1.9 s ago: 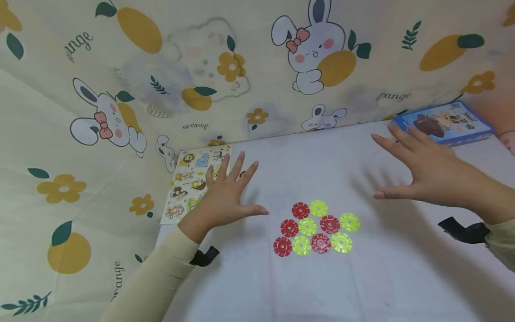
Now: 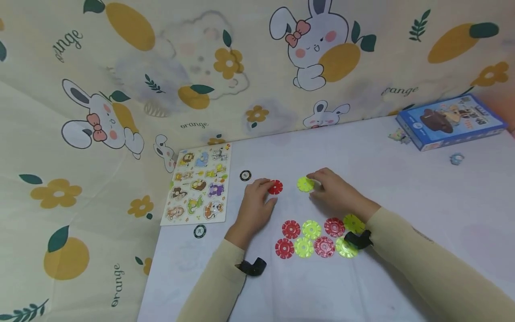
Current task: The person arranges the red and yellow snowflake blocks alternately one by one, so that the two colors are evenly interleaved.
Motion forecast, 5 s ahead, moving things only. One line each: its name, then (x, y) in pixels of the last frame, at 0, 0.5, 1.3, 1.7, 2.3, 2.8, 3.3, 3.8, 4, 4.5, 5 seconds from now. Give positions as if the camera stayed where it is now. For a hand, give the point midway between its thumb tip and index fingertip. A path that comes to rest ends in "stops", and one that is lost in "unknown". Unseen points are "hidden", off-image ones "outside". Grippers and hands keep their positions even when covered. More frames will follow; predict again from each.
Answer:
yellow snowflake block: (306, 184) (295, 185) (290, 185) (290, 185) (292, 185) (287, 186) stops
red snowflake block: (334, 227) (334, 227) (334, 227) (334, 227) (334, 227) (334, 227) (312, 190) (304, 187) (300, 184) stops
left hand: (279, 190) (280, 197) (279, 196) (280, 197) (299, 200) (293, 201) unknown
right hand: (312, 186) (302, 199) (297, 201) (296, 200) (337, 203) (337, 223) (318, 186) (310, 201) (305, 198) (310, 188) (357, 205)

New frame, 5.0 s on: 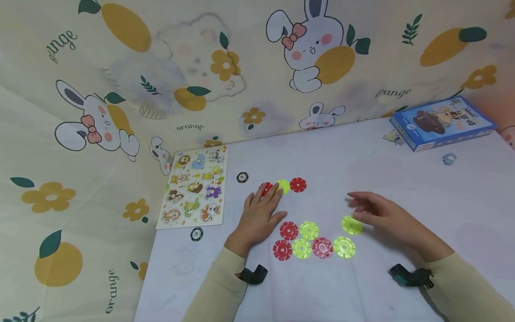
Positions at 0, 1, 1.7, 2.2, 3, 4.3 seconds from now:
yellow snowflake block: (352, 224) (321, 185) (316, 182) stops
red snowflake block: (322, 248) (322, 248) (322, 248) (322, 248) (322, 247) (337, 182)
right hand: (354, 205) (328, 181) (316, 196) (315, 193) (327, 242) (342, 187)

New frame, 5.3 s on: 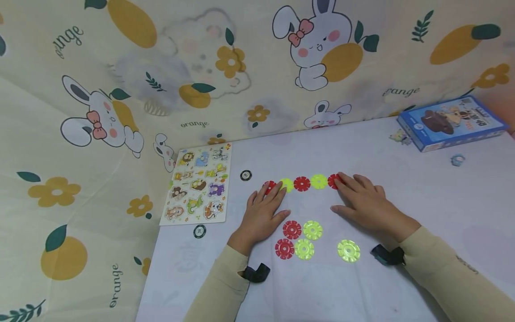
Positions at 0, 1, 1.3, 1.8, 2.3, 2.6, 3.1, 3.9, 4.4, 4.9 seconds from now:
yellow snowflake block: (348, 250) (348, 250) (350, 253) (358, 193) (358, 180) stops
red snowflake block: (292, 230) (292, 230) (292, 230) (292, 230) (292, 230) (292, 230) (292, 230) (291, 229) (302, 223) (370, 187)
right hand: (338, 195) (351, 229) (352, 253) (363, 187) (360, 190) (355, 192) (352, 192) (298, 228) (308, 221) (378, 180)

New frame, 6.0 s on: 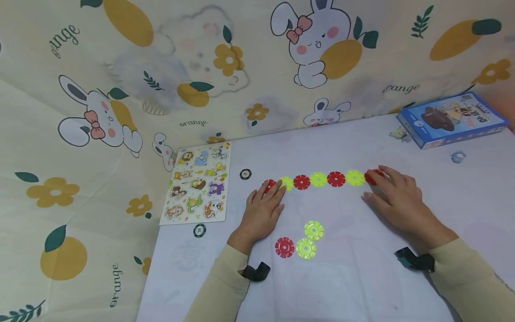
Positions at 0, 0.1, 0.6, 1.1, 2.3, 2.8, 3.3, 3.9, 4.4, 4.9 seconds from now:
yellow snowflake block: (314, 231) (314, 231) (314, 231) (318, 230) (397, 175) stops
red snowflake block: (285, 247) (285, 247) (285, 247) (285, 247) (285, 247) (285, 247) (285, 247) (285, 246) (308, 227) (387, 189)
right hand: (371, 184) (369, 182) (320, 219) (324, 224) (396, 181) (390, 185) (366, 193) (290, 249) (315, 222) (397, 182)

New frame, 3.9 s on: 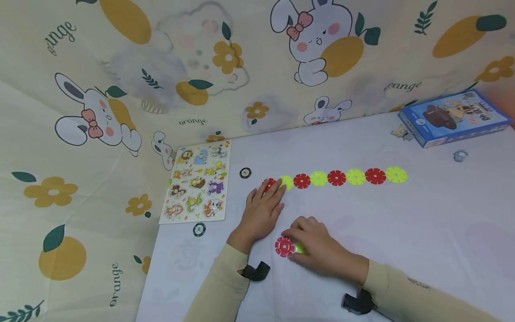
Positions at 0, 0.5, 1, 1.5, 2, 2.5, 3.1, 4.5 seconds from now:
red snowflake block: (285, 246) (309, 226) (388, 189) (419, 174) stops
right hand: (290, 249) (315, 222) (398, 181) (422, 177) (412, 182) (399, 177) (312, 244) unknown

